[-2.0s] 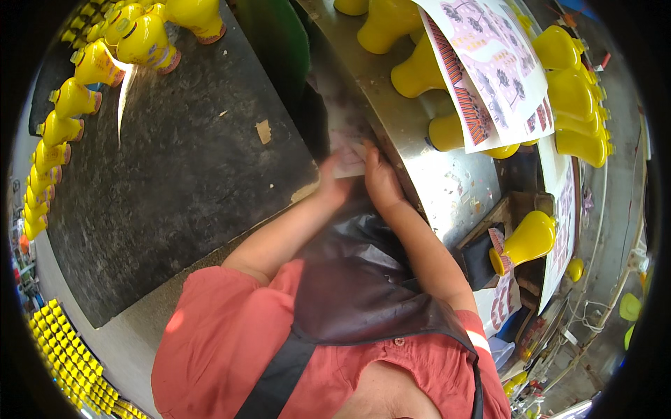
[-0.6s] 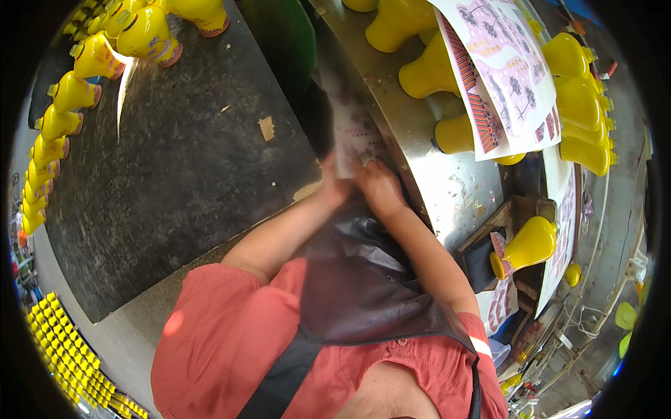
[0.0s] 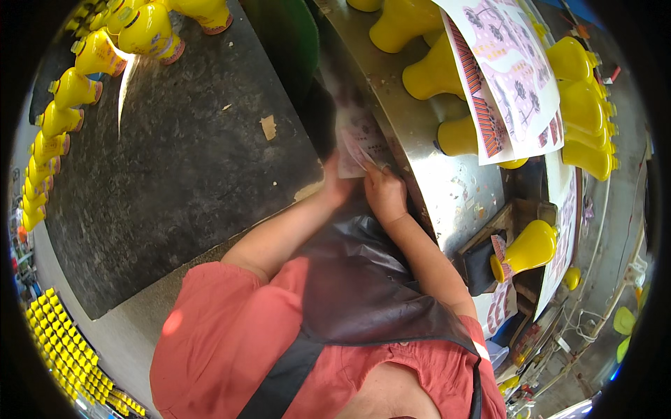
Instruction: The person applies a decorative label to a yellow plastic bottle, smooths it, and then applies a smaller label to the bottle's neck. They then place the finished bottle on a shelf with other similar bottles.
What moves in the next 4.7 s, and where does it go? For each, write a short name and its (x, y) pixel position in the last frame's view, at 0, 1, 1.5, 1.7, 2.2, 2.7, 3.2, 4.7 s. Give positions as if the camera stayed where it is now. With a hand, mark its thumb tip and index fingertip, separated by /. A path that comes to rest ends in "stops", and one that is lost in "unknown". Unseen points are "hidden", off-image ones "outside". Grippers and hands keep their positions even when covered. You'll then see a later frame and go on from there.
right hand: (368, 172)/(364, 161) (371, 167)/(374, 173) (373, 166)/(375, 174) (375, 166)/(376, 176) (371, 171)/(371, 170) (362, 175)/(363, 167) (357, 180)/(360, 171) (366, 169)/(369, 167)

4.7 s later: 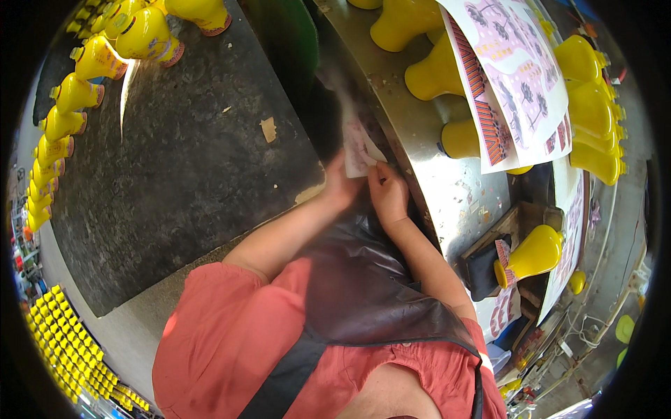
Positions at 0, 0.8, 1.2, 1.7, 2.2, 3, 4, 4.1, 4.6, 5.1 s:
left hand: (343, 147)/(361, 145) (346, 151)/(355, 150) (347, 151)/(361, 154) (357, 155)/(364, 149) (352, 155)/(365, 155) (351, 154)/(364, 153) (351, 150)/(364, 147) (352, 152)/(366, 151) (353, 157)/(359, 149) (351, 150)/(360, 145)
right hand: (370, 170)/(372, 168) (370, 169)/(370, 172) (372, 171)/(374, 166) (370, 177)/(368, 171) (377, 178)/(373, 176) (373, 172)/(373, 163) (376, 171)/(372, 161) (377, 172)/(373, 164) (360, 175)/(360, 162) (361, 163)/(361, 152)

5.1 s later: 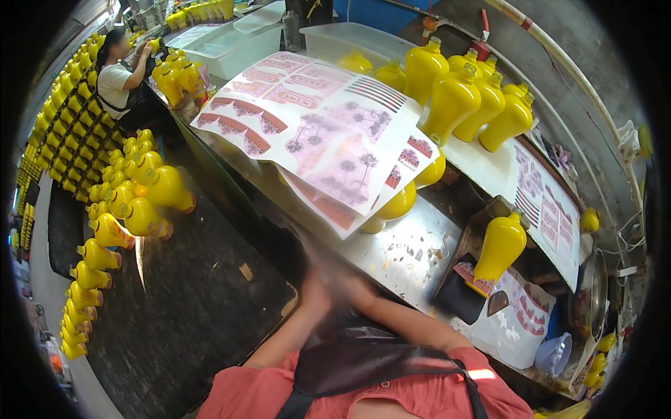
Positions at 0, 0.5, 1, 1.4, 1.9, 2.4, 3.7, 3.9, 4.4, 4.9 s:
stack of pink printed decal sheets: (323, 257) (322, 251) (320, 254) (320, 251) (320, 248) (322, 255) (266, 278) (256, 276) (222, 294) (217, 320)
left hand: (318, 265)/(324, 258) (322, 266)/(329, 258) (320, 265)/(327, 260) (320, 264)/(328, 258) (321, 264)/(330, 259) (322, 267)/(327, 264) (234, 288)/(250, 271) (235, 307)/(228, 270) (190, 286)/(187, 267) (170, 302)/(163, 274)
right hand: (331, 272)/(329, 263) (333, 272)/(331, 263) (337, 272)/(331, 262) (341, 271)/(334, 265) (341, 271)/(331, 262) (343, 277)/(338, 272) (291, 317)/(270, 302) (272, 321)/(251, 305) (247, 317)/(221, 309) (214, 274)/(241, 271)

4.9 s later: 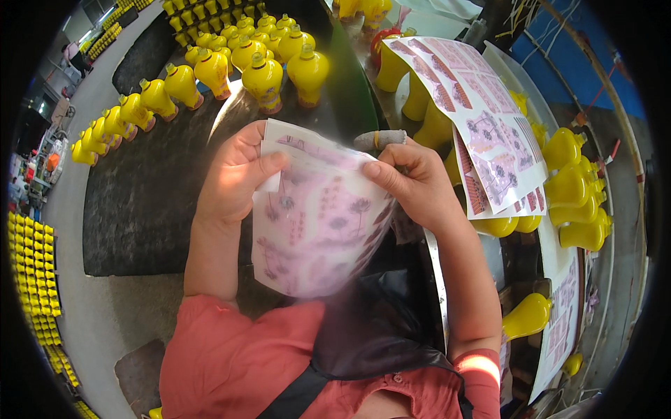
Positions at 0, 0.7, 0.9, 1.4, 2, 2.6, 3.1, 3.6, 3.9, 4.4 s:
left hand: (283, 158)/(294, 129) (287, 158)/(290, 126) (286, 160)/(290, 126) (287, 162)/(292, 129) (285, 160)/(291, 130) (283, 164)/(286, 132) (285, 164)/(288, 131) (288, 163)/(291, 130) (291, 162)/(294, 129) (298, 162)/(301, 131)
right hand: (361, 165)/(378, 182) (355, 173)/(373, 179) (351, 171)/(373, 179) (350, 170)/(373, 177) (345, 166)/(366, 175) (348, 169)/(372, 176) (352, 172)/(375, 175) (356, 172)/(377, 173) (357, 169)/(378, 173) (367, 169)/(383, 173)

